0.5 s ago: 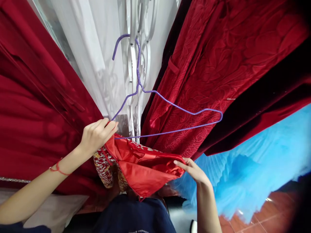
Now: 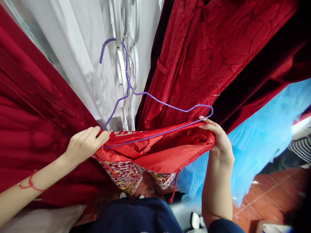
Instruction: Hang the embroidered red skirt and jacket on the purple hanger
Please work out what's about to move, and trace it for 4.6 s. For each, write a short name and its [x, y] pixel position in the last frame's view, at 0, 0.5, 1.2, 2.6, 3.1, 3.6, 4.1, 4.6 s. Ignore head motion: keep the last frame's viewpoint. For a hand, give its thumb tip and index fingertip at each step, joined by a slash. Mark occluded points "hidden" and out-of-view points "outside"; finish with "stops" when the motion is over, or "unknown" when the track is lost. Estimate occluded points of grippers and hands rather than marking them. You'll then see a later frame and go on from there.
embroidered red skirt: [151, 155] [146, 152] [143, 150] [112, 148] [96, 145] [119, 145] [130, 150] [123, 150]
purple wire hanger: [142, 114] [141, 112] [140, 115] [120, 111] [113, 110] [129, 105] [131, 105] [128, 104]
left hand: [106, 131]/[102, 137] [106, 134]/[99, 138] [94, 133]/[97, 142] [43, 117]/[57, 117] outside/[14, 98] [78, 127]/[82, 119] [102, 122]/[102, 116] [104, 129]/[103, 118]

